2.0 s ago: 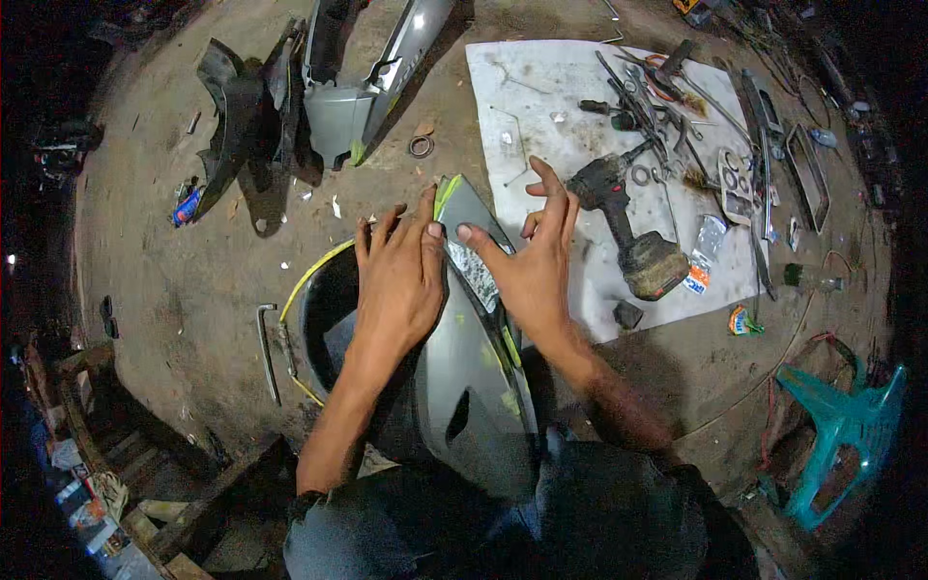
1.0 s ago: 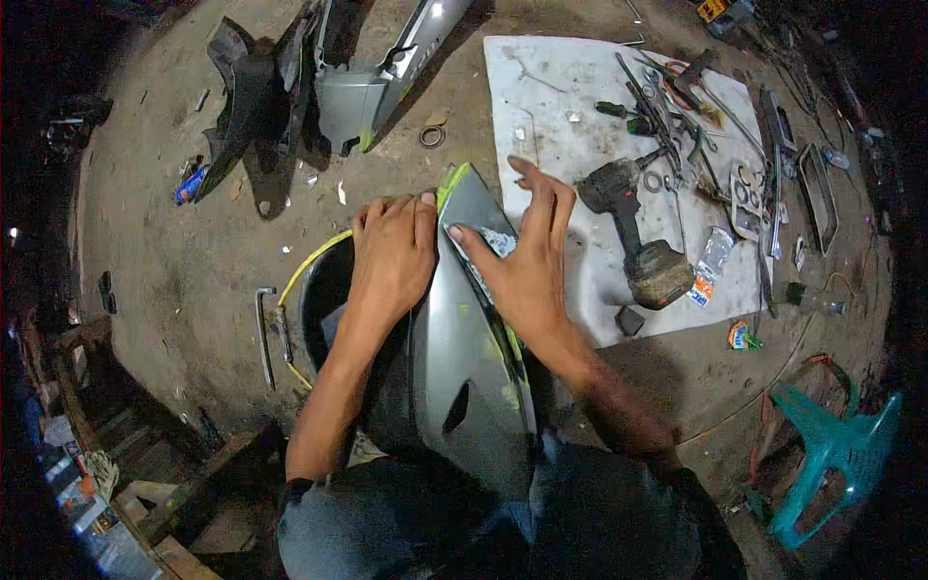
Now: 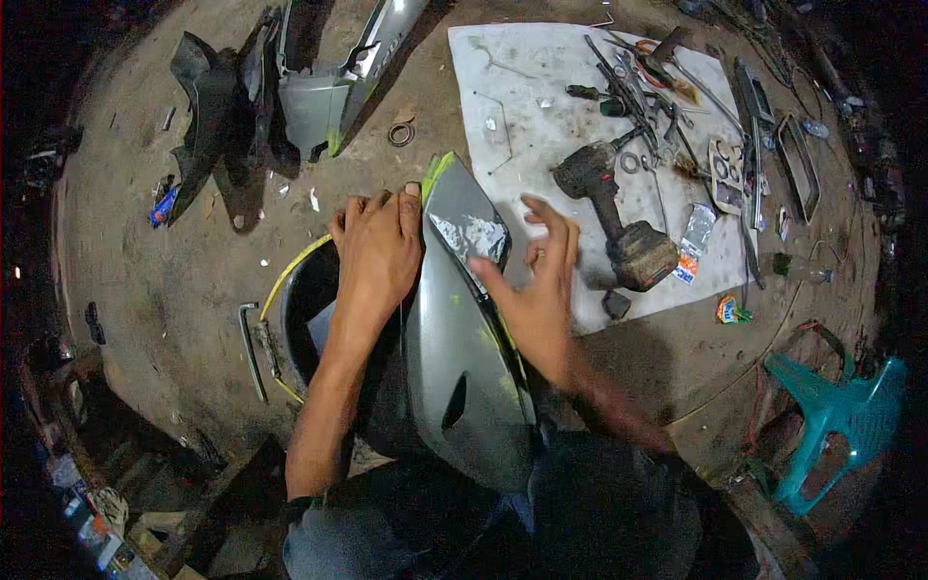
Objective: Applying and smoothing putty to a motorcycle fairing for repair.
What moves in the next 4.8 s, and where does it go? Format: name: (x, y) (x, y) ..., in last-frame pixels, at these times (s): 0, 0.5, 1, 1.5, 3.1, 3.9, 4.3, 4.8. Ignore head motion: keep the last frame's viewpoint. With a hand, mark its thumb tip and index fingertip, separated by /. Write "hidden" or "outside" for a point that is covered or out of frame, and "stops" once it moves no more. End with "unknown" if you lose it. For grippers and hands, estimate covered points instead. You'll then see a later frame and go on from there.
right hand: (481, 259)/(538, 197) (480, 258)/(535, 197) (467, 223)/(524, 161) (472, 228)/(523, 174) (484, 241)/(539, 187) (486, 177)/(541, 134) (469, 163)/(518, 107) (481, 128)/(522, 70)

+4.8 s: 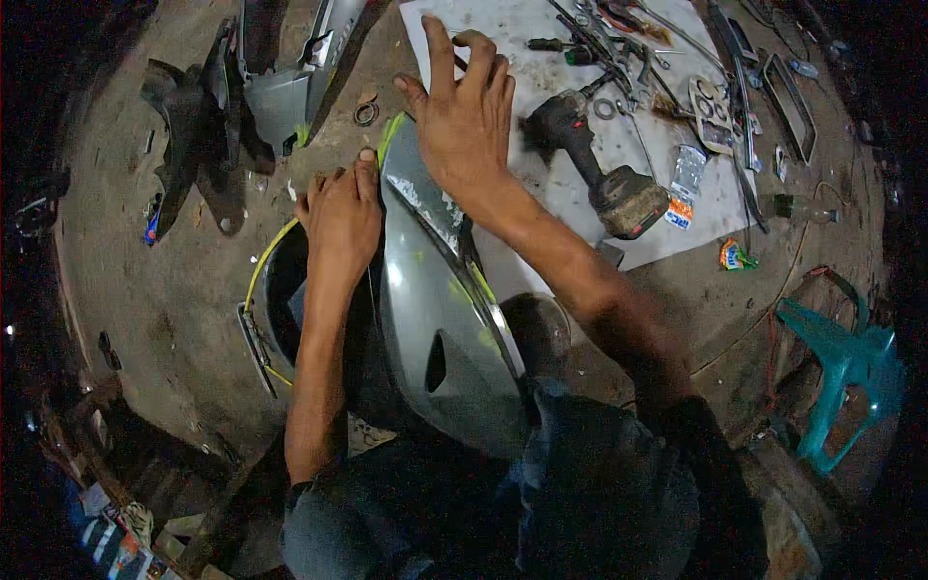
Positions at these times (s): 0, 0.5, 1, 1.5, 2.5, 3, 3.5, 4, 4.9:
right hand: (412, 96)/(436, 30) (410, 127)/(435, 58) (473, 157)/(485, 94) (454, 274)/(429, 217) (466, 287)/(442, 224) (467, 276)/(440, 215) (427, 236)/(410, 168) (433, 242)/(409, 183) (431, 232)/(406, 174)

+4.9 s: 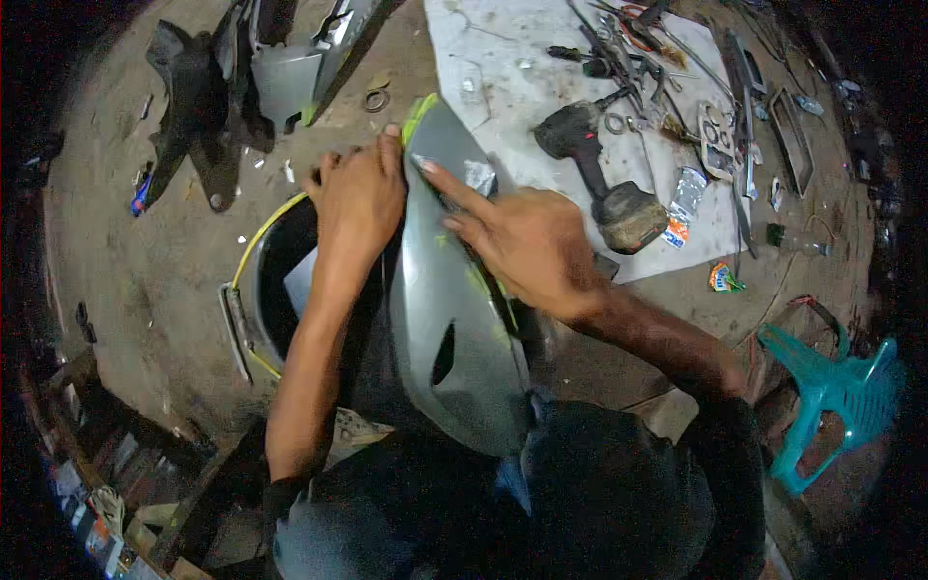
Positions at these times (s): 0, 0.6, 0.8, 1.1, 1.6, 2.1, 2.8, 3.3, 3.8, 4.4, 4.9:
grey motorcycle fairing with lime-green tip: (454, 273) (451, 273) (456, 269) (450, 271) (459, 285) (462, 281) (463, 281) (463, 278) (468, 281) (461, 283) (468, 288)
left hand: (393, 140)/(381, 157) (394, 143)/(383, 157) (398, 150)/(386, 155) (392, 133)/(377, 127) (459, 198)/(415, 135) (425, 135)/(415, 160) (430, 137)/(421, 159) (428, 135)/(419, 160) (425, 136)/(417, 155) (437, 147)/(420, 136) (431, 146)/(412, 155)
right hand: (448, 226)/(431, 165) (445, 240)/(438, 179) (429, 208)/(424, 154) (524, 161)/(535, 143) (510, 196)/(518, 206) (461, 194)/(524, 128) (470, 195)/(539, 129) (452, 164)/(517, 99) (454, 183)/(514, 127) (536, 206)/(536, 199) (502, 218)/(508, 173)

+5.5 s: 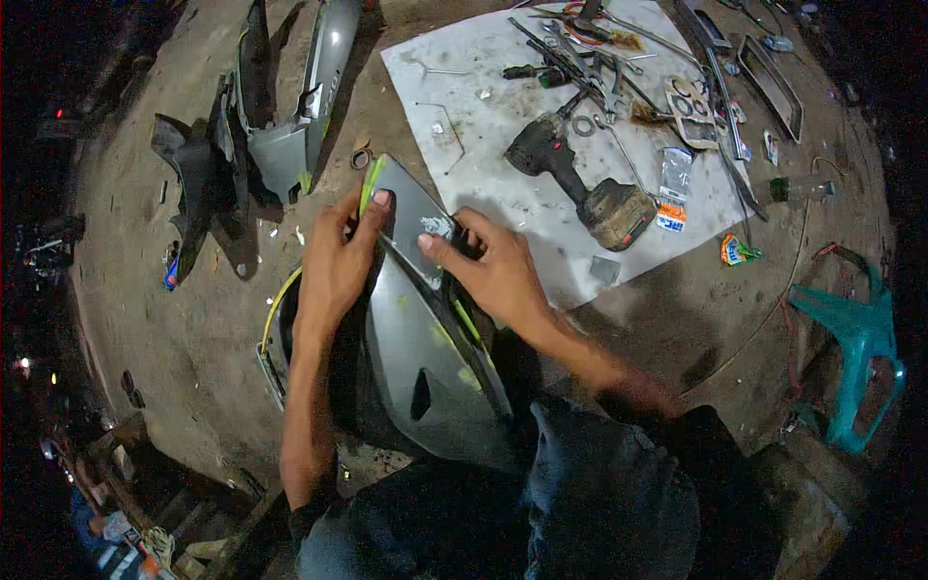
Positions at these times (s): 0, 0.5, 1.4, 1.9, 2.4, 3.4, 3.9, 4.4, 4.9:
left hand: (382, 196)/(364, 184) (374, 190)/(354, 172) (373, 186)/(357, 171) (376, 181)/(362, 171) (375, 185)/(359, 169) (365, 183)/(366, 177) (363, 184)/(364, 177) (369, 179)/(368, 172) (357, 174)/(363, 197)
right hand: (422, 244)/(451, 236) (415, 253)/(441, 212) (416, 222)/(449, 214) (411, 208)/(448, 202) (409, 218)/(442, 200) (443, 246)/(423, 205) (448, 252)/(431, 212) (447, 235)/(428, 194) (447, 243)/(432, 203)

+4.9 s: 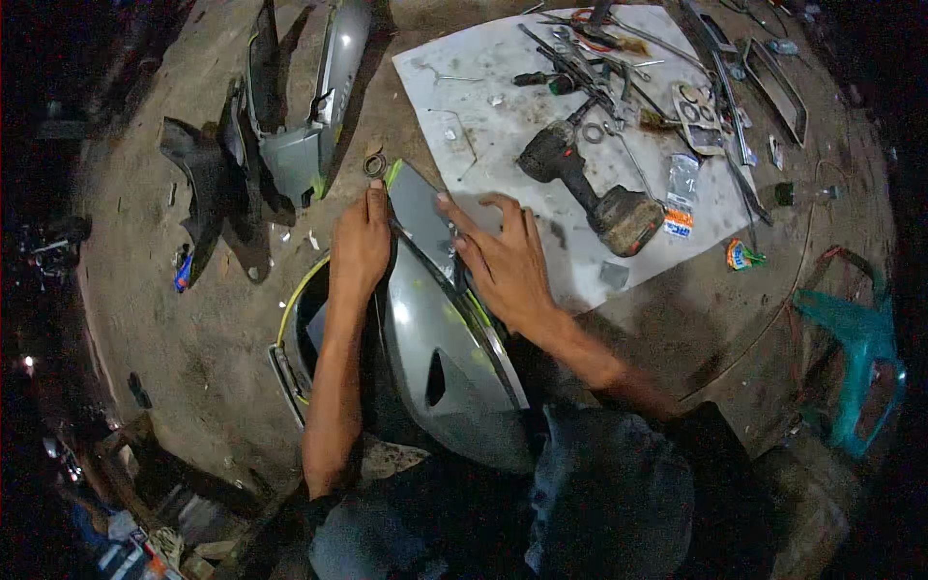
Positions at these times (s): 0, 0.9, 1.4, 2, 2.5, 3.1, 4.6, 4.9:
right hand: (464, 251)/(449, 211) (466, 253)/(449, 212) (465, 266)/(448, 229) (437, 250)/(460, 186) (447, 215)/(452, 201) (450, 189)/(457, 191) (456, 239)/(500, 178) (481, 238)/(481, 196)

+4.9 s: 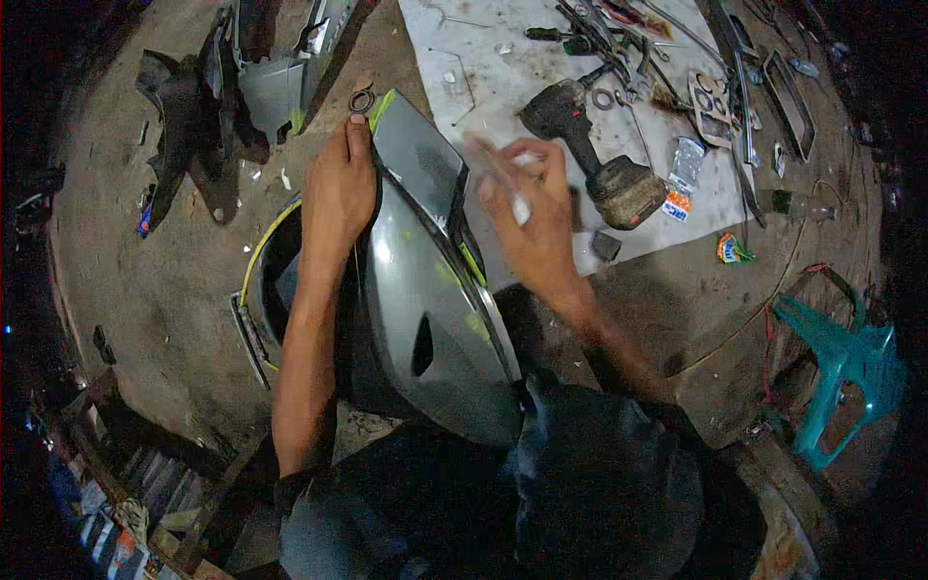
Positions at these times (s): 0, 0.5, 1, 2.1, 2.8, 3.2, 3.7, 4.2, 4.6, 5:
left hand: (346, 120)/(347, 139) (347, 118)/(349, 135) (359, 118)/(357, 134) (365, 120)/(363, 136) (363, 119)/(358, 132) (362, 115)/(362, 132) (365, 117)/(364, 135) (366, 116)/(365, 136) (370, 114)/(361, 130) (370, 112)/(362, 127)
right hand: (475, 187)/(481, 141) (445, 258)/(422, 220) (445, 242)/(423, 209) (444, 218)/(426, 194) (448, 225)/(436, 198) (458, 242)/(447, 213) (464, 229)/(480, 209) (451, 215)/(463, 199) (450, 214)/(461, 196) (452, 220)/(438, 185)

